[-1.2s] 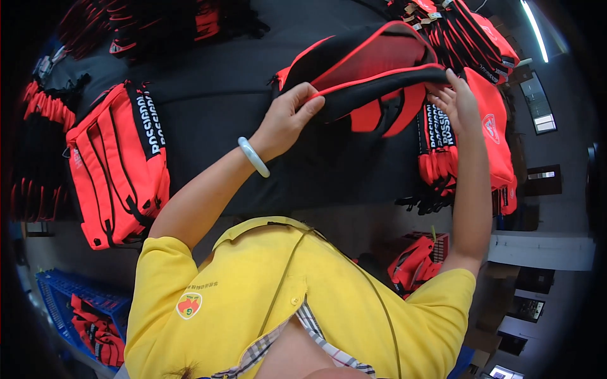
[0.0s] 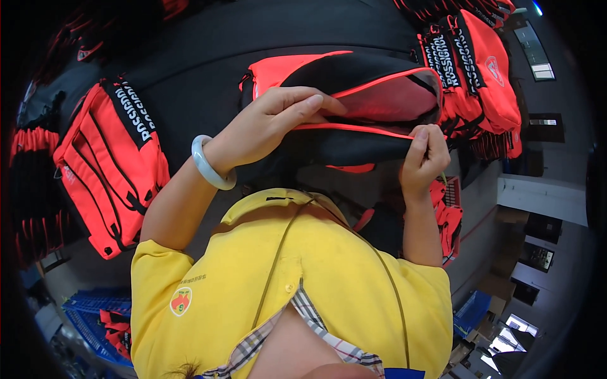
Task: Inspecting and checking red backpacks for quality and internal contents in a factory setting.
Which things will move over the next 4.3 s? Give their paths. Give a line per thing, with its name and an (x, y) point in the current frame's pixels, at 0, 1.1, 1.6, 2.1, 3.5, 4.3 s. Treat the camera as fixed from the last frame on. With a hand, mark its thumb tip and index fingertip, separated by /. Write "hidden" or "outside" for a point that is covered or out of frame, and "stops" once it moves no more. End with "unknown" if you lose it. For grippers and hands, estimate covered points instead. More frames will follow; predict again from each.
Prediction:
red and black backpack: (346, 106) (396, 26) (409, 25) (347, 32) (325, 35) (300, 68)
left hand: (322, 98)/(340, 110) outside/(377, 9) outside outside (262, 30)/outside (265, 48)/(262, 50)
right hand: (422, 128)/(416, 136) (403, 30)/(412, 33) (446, 8)/(437, 14) (439, 16)/(422, 22) (415, 1)/outside (334, 99)/(331, 91)

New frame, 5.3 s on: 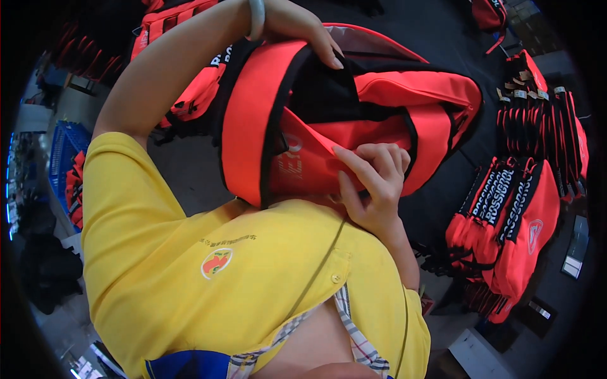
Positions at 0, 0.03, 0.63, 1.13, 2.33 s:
red and black backpack: (346, 114) (346, 115) (362, 113) (392, 139) (379, 163)
left hand: (336, 67)/(334, 67) (338, 68)/(333, 62) (373, 122)/(380, 103) (383, 183)/(414, 178) (406, 187)/(418, 183)
right hand: (347, 174)/(343, 151) (348, 173)/(345, 150) (406, 169)/(457, 151) (489, 122)/(504, 109) (439, 125)/(434, 134)

